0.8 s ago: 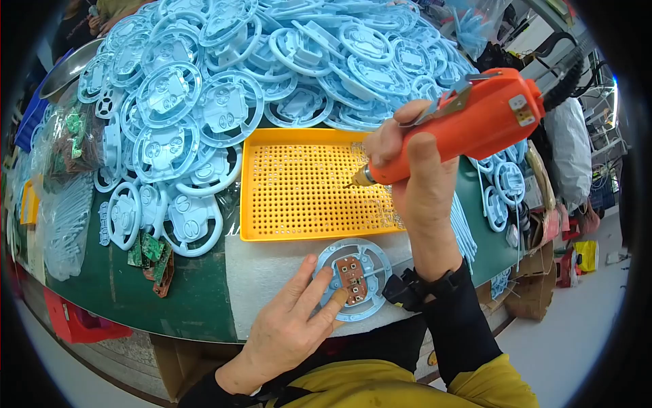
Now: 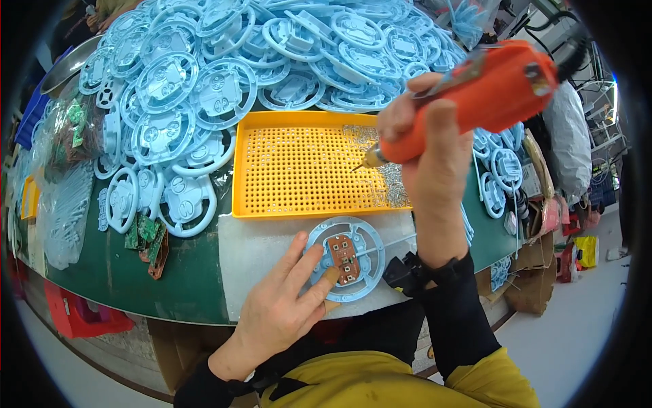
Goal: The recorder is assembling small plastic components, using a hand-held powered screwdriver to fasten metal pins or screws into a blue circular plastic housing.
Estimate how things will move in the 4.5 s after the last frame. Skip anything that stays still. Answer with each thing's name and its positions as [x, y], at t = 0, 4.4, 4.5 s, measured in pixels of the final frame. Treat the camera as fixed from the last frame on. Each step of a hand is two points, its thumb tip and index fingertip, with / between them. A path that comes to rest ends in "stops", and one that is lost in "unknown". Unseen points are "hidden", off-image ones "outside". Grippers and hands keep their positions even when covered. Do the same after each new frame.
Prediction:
orange electric screwdriver: [471, 102] [409, 88] [409, 88]

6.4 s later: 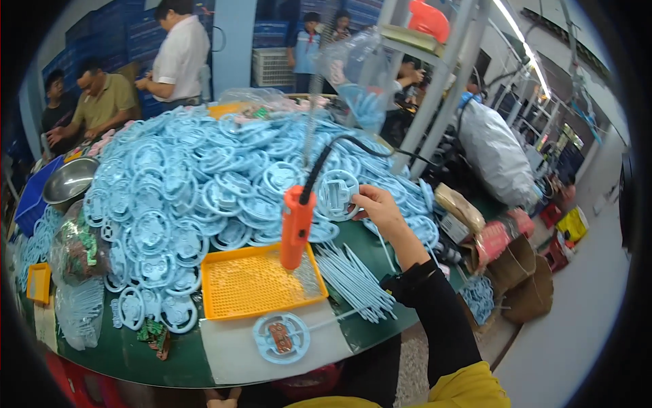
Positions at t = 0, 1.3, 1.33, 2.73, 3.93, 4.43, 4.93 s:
blue steering-wheel-shaped cover: hidden hidden hidden [126, 303] [261, 347] [273, 343] [270, 342]
assembled blue toy steering wheel: [337, 195] [430, 193] stops
left hand: [239, 386]/[204, 372] [235, 384]/[215, 366] [235, 384]/[216, 366] [126, 316]/[119, 300] [261, 362]/[248, 316] [268, 358]/[262, 305] [266, 359]/[253, 304]
right hand: [352, 195]/[347, 196] [432, 211]/[432, 202] [430, 214]/[430, 206] [330, 329]/[319, 313] [301, 334]/[297, 329] stops

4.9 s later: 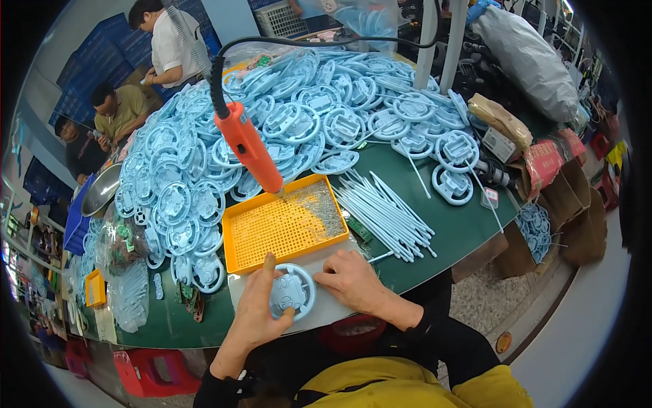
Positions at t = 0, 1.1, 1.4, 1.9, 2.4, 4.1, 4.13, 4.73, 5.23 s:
left hand: [288, 310]/[265, 253] [290, 308]/[285, 258] [288, 311]/[274, 266] [297, 323]/[278, 270] [309, 315]/[265, 261] [299, 322]/[266, 257] [299, 322]/[266, 257] [293, 326]/[268, 259] [306, 321]/[270, 254]
right hand: [325, 282]/[319, 280] [320, 277]/[310, 264] [317, 285]/[296, 270] [325, 282]/[305, 262] [323, 280]/[313, 267] stops

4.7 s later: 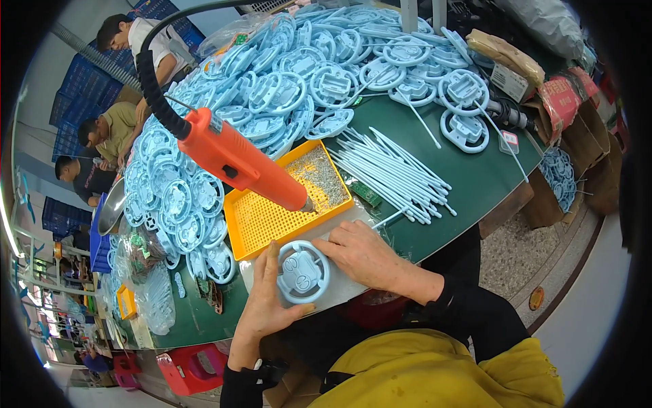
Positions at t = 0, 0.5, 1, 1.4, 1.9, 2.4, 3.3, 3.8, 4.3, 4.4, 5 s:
left hand: [310, 307]/[273, 240] [323, 300]/[273, 235] [323, 302]/[275, 236] [329, 301]/[299, 243] [321, 301]/[280, 244] [327, 300]/[275, 238] [322, 306]/[290, 243] [317, 298]/[293, 238] [322, 303]/[283, 237] [321, 301]/[279, 236] [318, 306]/[275, 234]
right hand: [334, 256]/[319, 244] [333, 256]/[321, 244] [333, 257]/[322, 247] [335, 256]/[318, 240] [327, 257]/[313, 242] [335, 259]/[333, 256] [333, 260]/[334, 257] [329, 254]/[325, 247] [337, 257]/[333, 250] [337, 255]/[332, 250] [333, 257]/[327, 252]

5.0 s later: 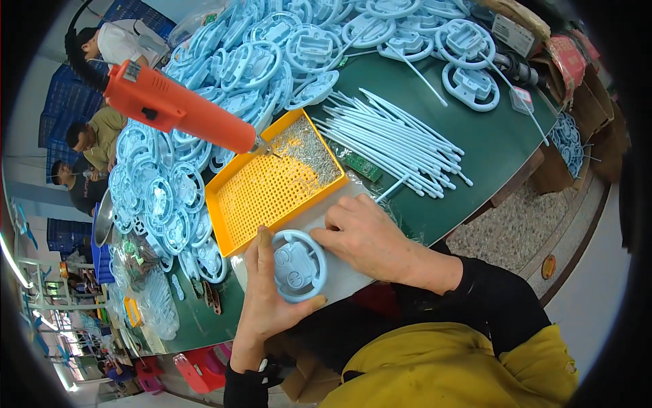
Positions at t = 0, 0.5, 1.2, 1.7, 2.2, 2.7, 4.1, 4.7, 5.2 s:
orange electric screwdriver: [181, 110] [181, 110] [181, 110] [181, 110] [181, 110] [181, 110] [136, 274] [145, 314] [173, 274]
blue round housing with circuit board and stick: [297, 267] [299, 264] [285, 295] [313, 351] [337, 346] [332, 323] [281, 277] [276, 282] [265, 275]
blue steering-wheel-shaped cover: [296, 265] [297, 262] [278, 292] [316, 359] [333, 339] [328, 315] [282, 278] [277, 284] [266, 277]
left hand: [320, 300]/[260, 225] [326, 296]/[283, 232] [306, 315]/[266, 269] [346, 358]/[302, 336] [369, 362]/[351, 327] [358, 334]/[340, 299] [303, 264]/[294, 259] [302, 277]/[295, 272] [312, 288]/[245, 254]
right hand: [331, 245]/[324, 239] [331, 243]/[314, 232] [321, 310]/[285, 305] [333, 380]/[292, 346] [331, 359]/[328, 339] [325, 328]/[314, 309] [144, 298]/[172, 235] [175, 337]/[177, 268] [177, 316]/[206, 246]

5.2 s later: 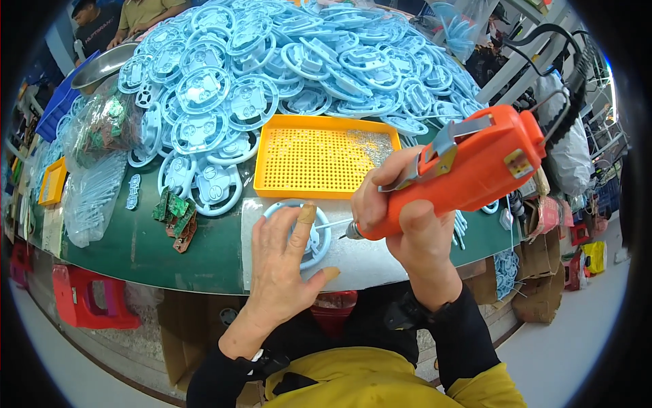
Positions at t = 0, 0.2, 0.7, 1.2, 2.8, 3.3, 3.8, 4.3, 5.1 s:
orange electric screwdriver: [453, 173] [447, 170] [441, 201] [420, 193] [434, 114] [462, 132] [448, 162] [428, 153] [444, 109]
blue round housing with circuit board and stick: [298, 235] [302, 237] [317, 238] [315, 236] [334, 237] [336, 236] [339, 238] [335, 237] [342, 234]
blue steering-wheel-shaped cover: [298, 237] [302, 239] [317, 240] [315, 238] [334, 239] [336, 238] [339, 240] [335, 239] [341, 236]
left hand: [326, 270]/[309, 202] [309, 260]/[296, 196] [320, 258]/[317, 192] [318, 258]/[315, 193] [336, 270]/[326, 196] [339, 264]/[325, 187] [341, 264]/[330, 189] [340, 266]/[338, 200] [346, 267]/[337, 194]
right hand: [422, 209]/[382, 170] [408, 210]/[370, 168] [389, 240]/[364, 200] [343, 246]/[348, 228] [393, 110]/[399, 103] [459, 140]/[402, 130] [415, 181]/[385, 167] [382, 178]/[368, 172] [416, 104]/[406, 103]

